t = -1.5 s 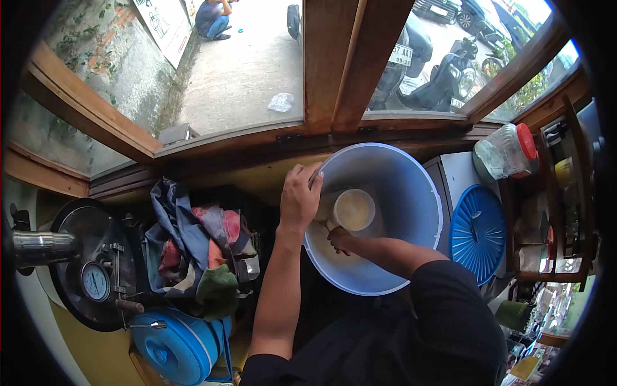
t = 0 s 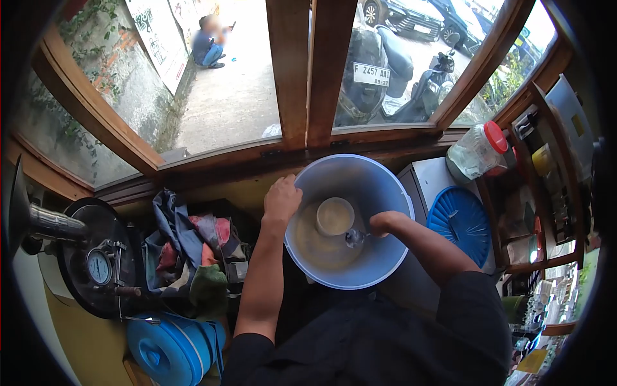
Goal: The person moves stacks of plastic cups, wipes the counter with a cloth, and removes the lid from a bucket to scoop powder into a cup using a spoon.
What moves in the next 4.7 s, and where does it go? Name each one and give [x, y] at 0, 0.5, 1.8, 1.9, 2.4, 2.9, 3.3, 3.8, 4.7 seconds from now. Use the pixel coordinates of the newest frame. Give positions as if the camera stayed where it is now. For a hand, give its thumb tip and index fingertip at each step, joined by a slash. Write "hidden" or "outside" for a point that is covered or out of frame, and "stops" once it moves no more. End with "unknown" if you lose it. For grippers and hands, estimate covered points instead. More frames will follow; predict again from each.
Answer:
translucent plastic cup of powder: [335, 216] [335, 216] [365, 235] [366, 240] [368, 249] [365, 252] [346, 235] [332, 222] [328, 214]
metal spoon: [361, 236] [362, 244] hidden hidden [357, 266] [351, 266] [347, 266] [360, 253] [329, 254]
left hand: [297, 186]/[293, 181] [288, 206]/[282, 200] [348, 219]/[346, 220] [348, 224]/[346, 226] [349, 233]/[346, 233] [347, 230]/[347, 226] [327, 219]/[326, 218] [316, 212]/[316, 210] [315, 207]/[320, 205]
right hand: [382, 233]/[380, 234] [378, 238]/[377, 236] [371, 258]/[370, 258] [375, 259]/[372, 258] [373, 270]/[368, 266] [367, 270]/[358, 260] [372, 269]/[364, 267] [372, 249]/[367, 247] [348, 246]/[344, 248]

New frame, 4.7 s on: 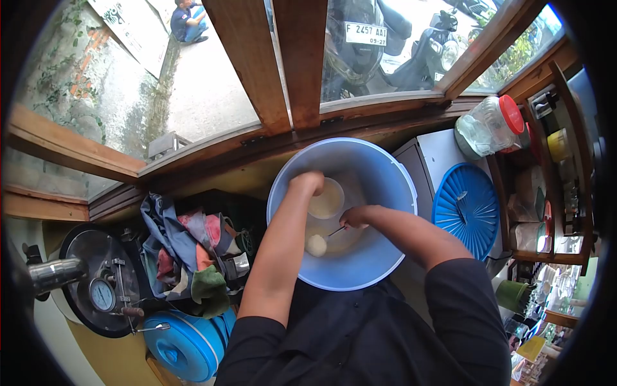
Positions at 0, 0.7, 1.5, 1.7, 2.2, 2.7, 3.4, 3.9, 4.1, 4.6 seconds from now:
metal spoon: [329, 236] [361, 233] [327, 231] [346, 237] [337, 219] [361, 218] [322, 233] [347, 227] [358, 225] [337, 232]
right hand: [348, 227]/[345, 229] [379, 223]/[381, 225] [345, 226]/[340, 226] [364, 227]/[362, 229] [366, 213]/[363, 219] [371, 213]/[370, 209] [347, 228]/[342, 233] [374, 221]/[372, 226] [378, 226]/[379, 225] [357, 229]/[357, 229]

